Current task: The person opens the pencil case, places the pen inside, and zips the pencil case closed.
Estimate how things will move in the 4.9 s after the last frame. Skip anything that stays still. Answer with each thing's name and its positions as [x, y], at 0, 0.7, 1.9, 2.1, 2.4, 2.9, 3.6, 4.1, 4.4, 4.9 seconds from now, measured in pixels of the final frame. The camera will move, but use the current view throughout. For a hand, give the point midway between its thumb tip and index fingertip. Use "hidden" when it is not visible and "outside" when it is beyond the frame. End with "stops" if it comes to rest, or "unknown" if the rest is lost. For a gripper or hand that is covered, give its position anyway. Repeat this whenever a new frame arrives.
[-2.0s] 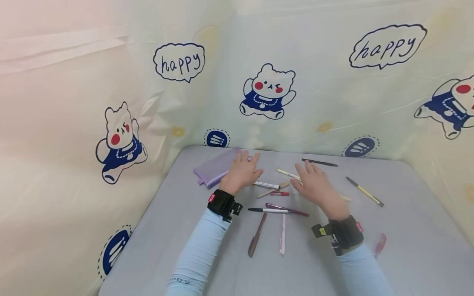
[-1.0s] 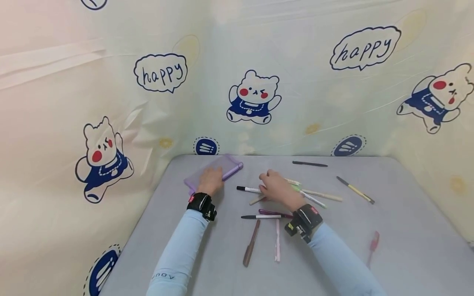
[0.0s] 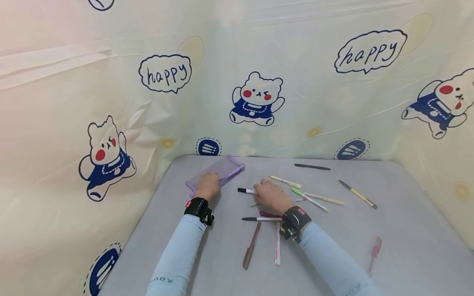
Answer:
purple mesh pencil case: [215, 173] [218, 175] [226, 186] [229, 188] [235, 189] [237, 191] stops
white marker with black cap: [253, 192] [251, 192] [255, 181] [253, 180] [249, 182] [246, 181] [245, 187] hidden hidden hidden
left hand: [210, 182] [212, 185] [222, 185] [224, 185] [227, 185] stops
right hand: [250, 195] [248, 195] [248, 184] [245, 183] [242, 185] [239, 184] [238, 184] [246, 174] [254, 179] [266, 183]

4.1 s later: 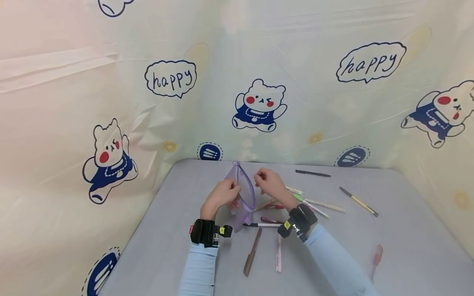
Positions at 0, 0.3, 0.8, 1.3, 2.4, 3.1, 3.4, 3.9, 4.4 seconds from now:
tan wooden pen: [267, 205] [267, 205] [267, 205] [268, 205] [270, 187] [261, 179] [257, 180] [250, 186] hidden
right hand: [248, 179] [256, 183] [267, 188] [264, 200] [266, 194] [255, 182] [249, 184] [241, 189] [241, 189]

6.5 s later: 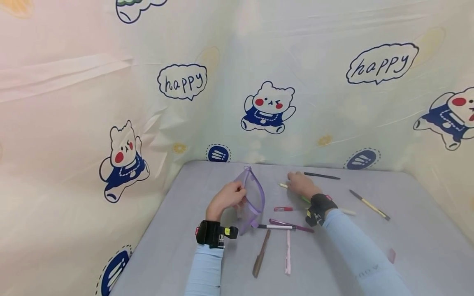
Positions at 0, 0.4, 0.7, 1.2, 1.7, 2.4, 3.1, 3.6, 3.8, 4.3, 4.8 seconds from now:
cream white pen: [291, 188] [289, 188] [289, 188] [289, 185] [280, 183] [270, 191] [261, 190] [253, 192] hidden hidden hidden
right hand: [282, 184] [283, 187] [283, 187] [279, 180] [271, 181] [259, 188] [251, 188] [248, 187] [251, 185] [261, 184] [278, 182]

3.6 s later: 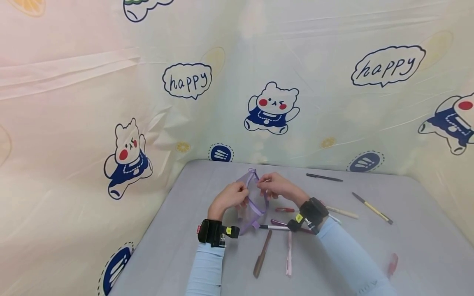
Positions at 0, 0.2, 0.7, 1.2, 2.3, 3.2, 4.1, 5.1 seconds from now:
black pen: [324, 178] [324, 178] [324, 178] [324, 178] [321, 177] [320, 177] [319, 179] [313, 179]
right hand: [251, 187] [253, 186] [264, 184] [281, 183] [308, 172] [308, 176] [308, 172] [306, 176]

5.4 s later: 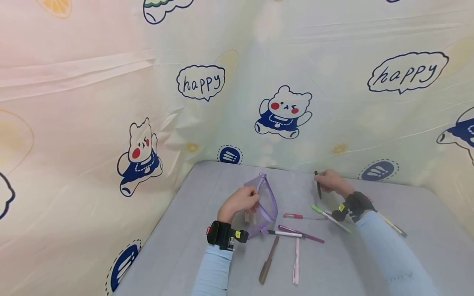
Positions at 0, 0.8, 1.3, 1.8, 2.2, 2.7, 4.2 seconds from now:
black pen: [318, 185] [309, 191] [301, 193] [289, 196] [279, 197] [271, 198] hidden
right hand: [310, 183] [299, 186] [291, 189] [276, 191] [266, 193] [259, 191] [268, 194]

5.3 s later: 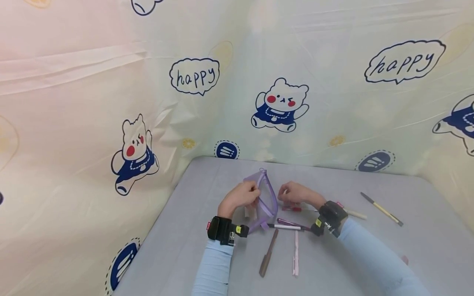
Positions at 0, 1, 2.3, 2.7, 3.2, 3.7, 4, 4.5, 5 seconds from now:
clear pen with red cap: [298, 209] [298, 210] [298, 209] [299, 206] [295, 202] [290, 197] [287, 194] [276, 190] [271, 191]
right hand: [273, 199] [277, 208] [281, 208] [282, 200] [277, 189] [276, 182] [273, 179] [265, 176] [263, 176]

